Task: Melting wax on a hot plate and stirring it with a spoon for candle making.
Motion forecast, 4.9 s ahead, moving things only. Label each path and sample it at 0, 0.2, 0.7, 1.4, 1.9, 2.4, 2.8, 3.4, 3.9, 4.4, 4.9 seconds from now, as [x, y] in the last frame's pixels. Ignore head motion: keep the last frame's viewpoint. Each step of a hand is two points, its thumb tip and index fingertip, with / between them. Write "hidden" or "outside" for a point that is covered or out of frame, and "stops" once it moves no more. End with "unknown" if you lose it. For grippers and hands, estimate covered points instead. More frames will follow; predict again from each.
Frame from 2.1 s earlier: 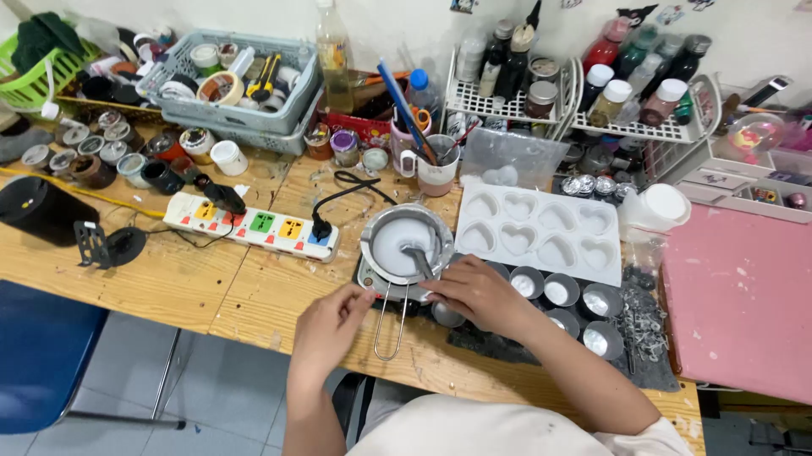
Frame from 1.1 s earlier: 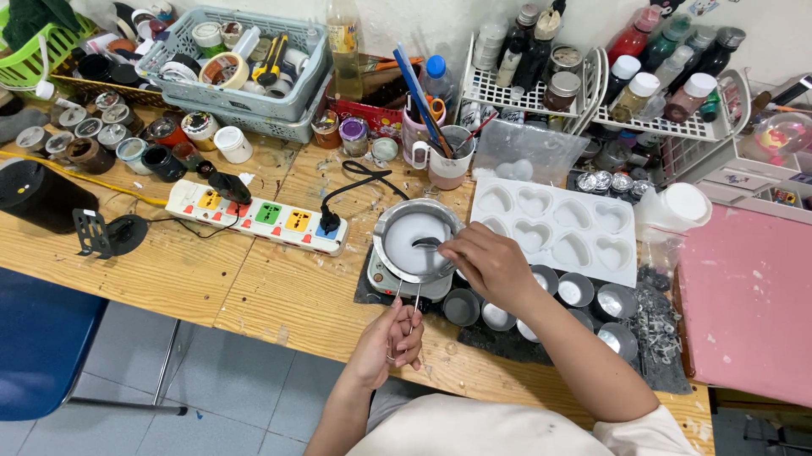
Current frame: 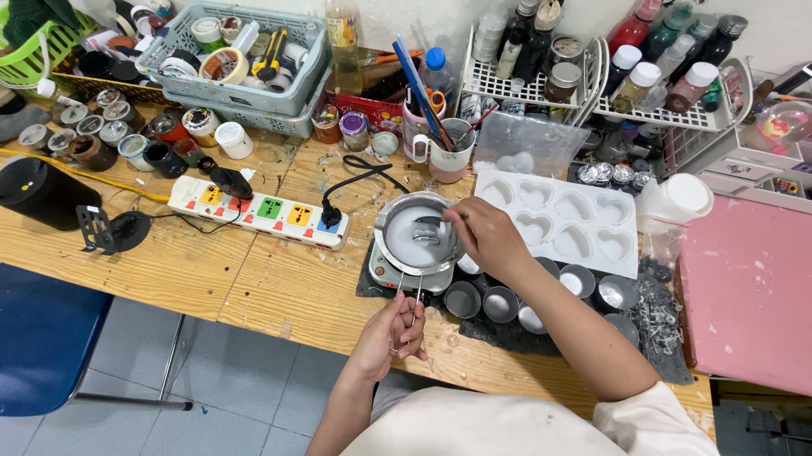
metal spoon: [438, 222] [447, 221] [437, 238] [443, 235] [436, 230] [434, 235] [431, 231] [430, 229] [436, 224] [429, 236] [429, 237]
right hand: [450, 217]/[452, 218] [465, 204]/[459, 211] [447, 268]/[447, 257] [460, 268]/[449, 249] [445, 263]/[442, 247] [446, 253]/[444, 240] [439, 246]/[438, 230] [429, 219]/[437, 213] [443, 203]/[447, 197] [453, 255]/[442, 245] [451, 271]/[441, 256]

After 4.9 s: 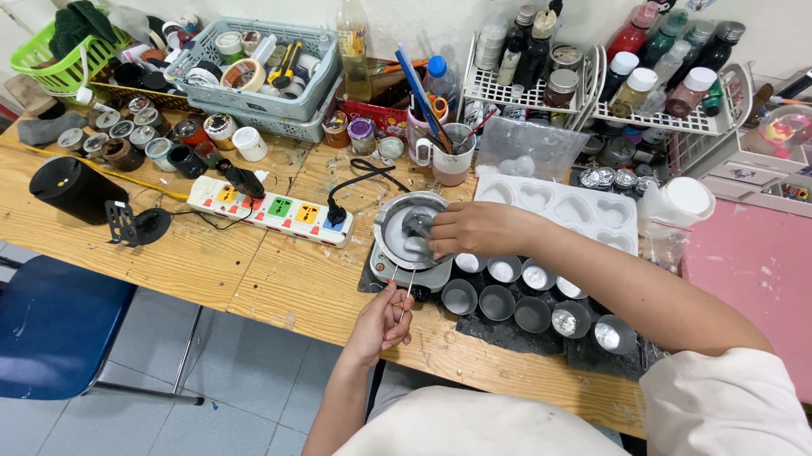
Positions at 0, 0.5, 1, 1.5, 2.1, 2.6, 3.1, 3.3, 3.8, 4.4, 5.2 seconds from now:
metal spoon: [422, 228] [422, 236] [432, 219] [413, 225] [415, 228] [421, 214] [425, 222] [422, 213] [439, 201] [430, 226] [451, 211]
right hand: [443, 260]/[434, 246] [445, 267]/[433, 254] [456, 249]/[441, 231] [436, 246]/[419, 233] [417, 231]/[413, 218] [427, 209]/[429, 205] [433, 211]/[421, 216] [442, 192]/[429, 210] [471, 178]/[457, 190] [438, 247]/[440, 233] [481, 199]/[467, 209]

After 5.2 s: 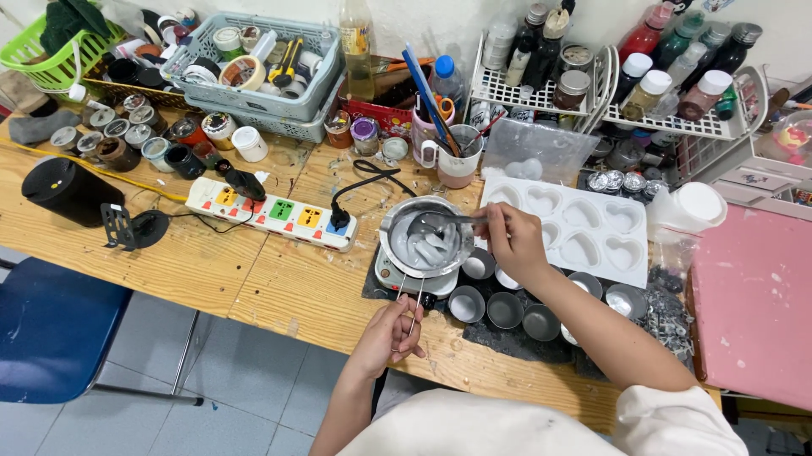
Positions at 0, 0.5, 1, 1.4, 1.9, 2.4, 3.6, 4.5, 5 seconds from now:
metal spoon: [459, 220] [454, 261] [447, 268] [445, 265] [463, 248] [447, 245] [451, 272] [455, 264] [440, 261]
right hand: [490, 208]/[475, 217] [470, 303]/[468, 281] [461, 308]/[455, 286] [453, 291]/[456, 278] [479, 275]/[476, 260] [451, 260]/[456, 251] [468, 286]/[459, 277] [472, 288]/[470, 276] [453, 280]/[451, 272]

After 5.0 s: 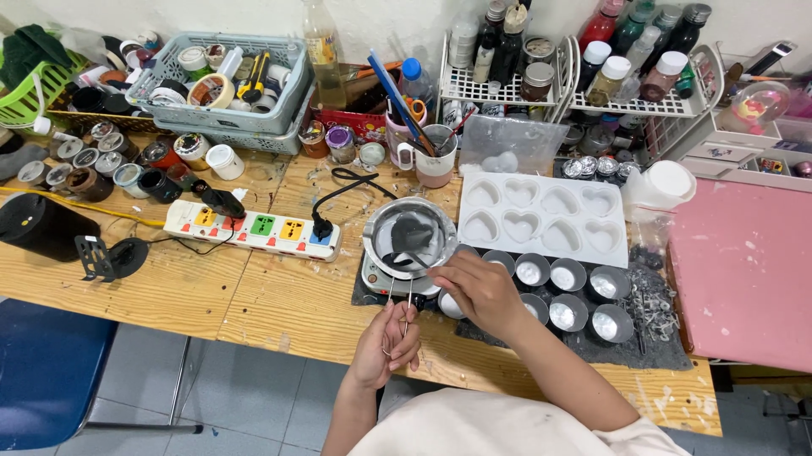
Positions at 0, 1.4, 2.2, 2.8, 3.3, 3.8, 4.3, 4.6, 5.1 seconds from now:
metal spoon: [420, 262] [439, 235] [436, 248] [434, 250] [451, 248] [447, 247] [441, 237] [444, 236] [445, 246]
right hand: [434, 280]/[432, 272] [455, 246]/[451, 240] [456, 258]/[449, 248] [453, 264]/[445, 253] [473, 251]/[469, 252] [484, 242]/[469, 246] [476, 249]/[461, 246] [476, 250]/[466, 246] [474, 242]/[463, 244]

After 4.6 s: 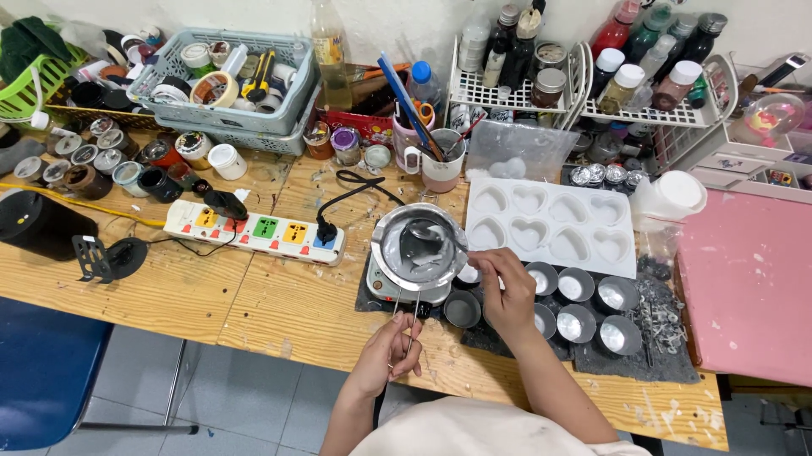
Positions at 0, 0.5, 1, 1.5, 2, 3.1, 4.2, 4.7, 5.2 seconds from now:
right hand: [484, 258]/[473, 253] [481, 248]/[470, 250] [495, 247]/[480, 245] [477, 254]/[467, 247] [494, 246]/[480, 245] [483, 244]/[470, 243] [475, 240]/[466, 239] [497, 232]/[482, 233] [477, 235]/[469, 232]

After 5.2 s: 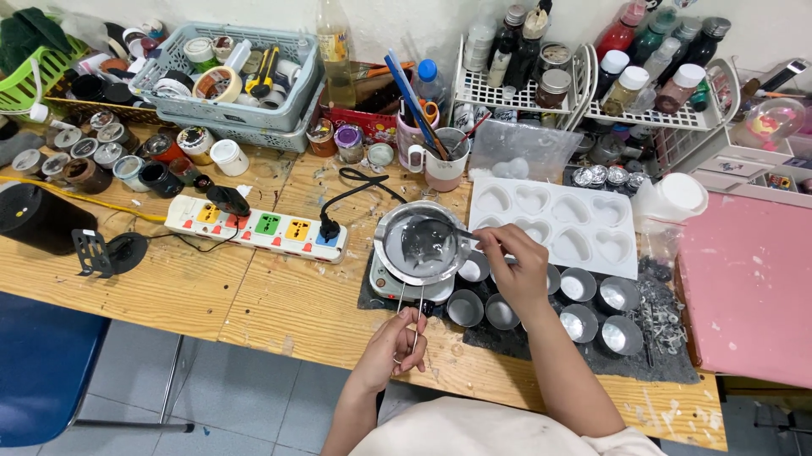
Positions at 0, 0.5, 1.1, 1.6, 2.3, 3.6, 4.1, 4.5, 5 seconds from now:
metal spoon: [461, 233] [455, 235] [440, 262] [429, 233] [424, 240] [419, 234] [437, 231] [425, 242] [419, 251]
left hand: [404, 310]/[418, 332] [401, 307]/[420, 332] [400, 307]/[420, 329] [403, 309]/[418, 331] [391, 308]/[415, 324] [349, 294]/[362, 274] stops
right hand: [486, 234]/[478, 231] [502, 220]/[486, 224] [450, 271]/[449, 256] [440, 268]/[438, 253] [442, 263]/[436, 251] [427, 243]/[425, 230] [440, 216]/[441, 210] [434, 259]/[431, 247] [436, 265]/[427, 259]

